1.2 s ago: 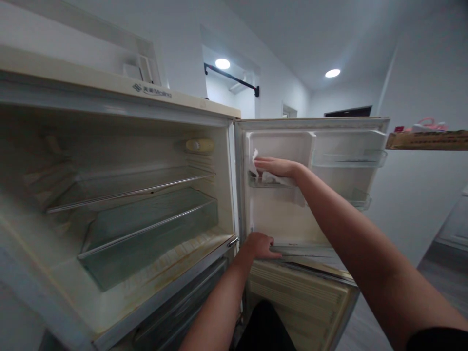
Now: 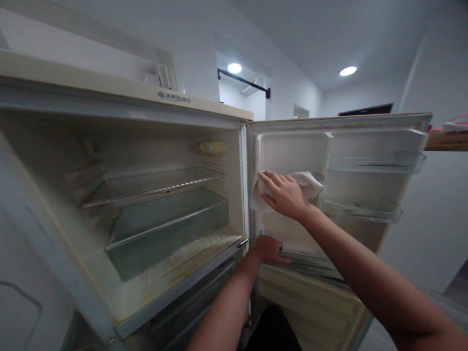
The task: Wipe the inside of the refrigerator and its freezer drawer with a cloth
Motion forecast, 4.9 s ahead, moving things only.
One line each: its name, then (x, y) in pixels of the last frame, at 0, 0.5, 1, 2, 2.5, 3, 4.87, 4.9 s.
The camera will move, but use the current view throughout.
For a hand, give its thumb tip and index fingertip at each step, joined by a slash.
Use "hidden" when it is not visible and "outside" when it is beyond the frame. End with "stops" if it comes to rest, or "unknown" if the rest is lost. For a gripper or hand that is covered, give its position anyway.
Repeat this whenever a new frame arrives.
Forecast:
white cleaning cloth: (288, 185) (299, 181) (282, 199) (297, 213) (302, 219) (418, 98) (333, 159) (333, 158)
upper refrigerator door with clear shelves: (325, 195) (320, 196) (323, 195) (325, 194) (326, 194) (318, 196) stops
right hand: (262, 196)/(257, 179) (297, 190)/(297, 179) (281, 209)/(273, 204) (307, 180)/(274, 182) (329, 185)/(289, 184) (330, 155)/(320, 147) (332, 152)/(331, 164) (333, 152)/(334, 163)

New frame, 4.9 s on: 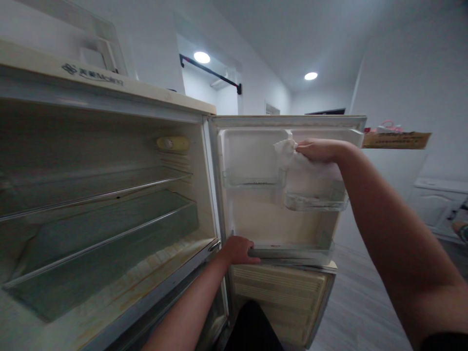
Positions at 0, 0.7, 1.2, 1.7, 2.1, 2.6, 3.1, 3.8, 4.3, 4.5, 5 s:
white cleaning cloth: (294, 156) (307, 153) (303, 156) (310, 153) (311, 152) (324, 158) (340, 151) (313, 158) (322, 181) (342, 182) (335, 182)
right hand: (294, 150)/(295, 160) (298, 144)/(302, 137) (293, 145)/(299, 156) (307, 157)/(313, 161) (312, 149)/(313, 160) (302, 168)/(307, 155) (345, 155)/(336, 156) (298, 185)/(295, 186) (309, 179)/(308, 183) (321, 180)/(322, 183) (314, 182)/(320, 187)

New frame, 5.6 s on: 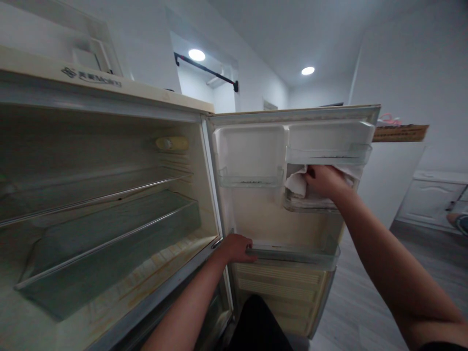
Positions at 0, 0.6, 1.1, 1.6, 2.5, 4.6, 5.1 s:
white cleaning cloth: (311, 184) (310, 187) (310, 186) (300, 183) (326, 192) (336, 223) (322, 202)
right hand: (305, 175)/(306, 176) (292, 181)/(295, 181) (304, 182)/(308, 184) (297, 185)/(298, 189) (327, 201)/(328, 206) (342, 216)/(339, 217) (316, 215)/(309, 201)

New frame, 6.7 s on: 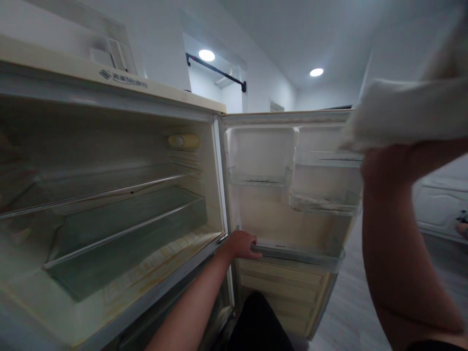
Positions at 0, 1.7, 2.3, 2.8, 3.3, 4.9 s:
white cleaning cloth: (406, 110) (239, 170) (236, 258) (248, 265) (265, 259) hidden
left hand: (261, 256)/(254, 246) (263, 256)/(255, 247) (236, 275)/(233, 263) (245, 278)/(234, 256) (278, 293)/(276, 273) (253, 254)/(249, 245)
right hand: (376, 117)/(319, 122) (246, 171)/(242, 174) (249, 243)/(243, 243) (248, 273)/(248, 266) (270, 266)/(269, 272) unknown

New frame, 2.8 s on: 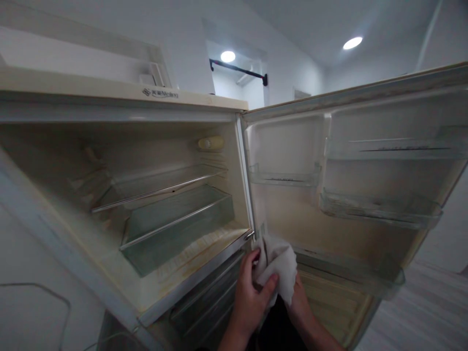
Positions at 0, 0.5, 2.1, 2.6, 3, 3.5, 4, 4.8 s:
white cleaning cloth: (276, 266) (295, 261) hidden hidden (283, 208) (287, 218) (286, 222) (286, 228)
upper refrigerator door with clear shelves: (329, 195) (329, 195) (326, 187) stops
left hand: (274, 280)/(262, 255) (311, 300)/(308, 278) (281, 254)/(276, 244) (282, 254)/(276, 244) (283, 254)/(277, 247) stops
right hand: (276, 274)/(276, 267) (301, 270)/(300, 275) unknown

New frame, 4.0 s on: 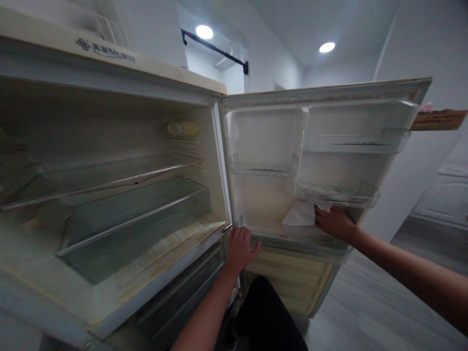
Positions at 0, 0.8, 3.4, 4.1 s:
white cleaning cloth: (263, 212) (262, 218) (229, 238) (268, 250)
left hand: (258, 241)/(252, 238) (257, 242)/(252, 238) (236, 254)/(230, 240) (254, 234)/(254, 235)

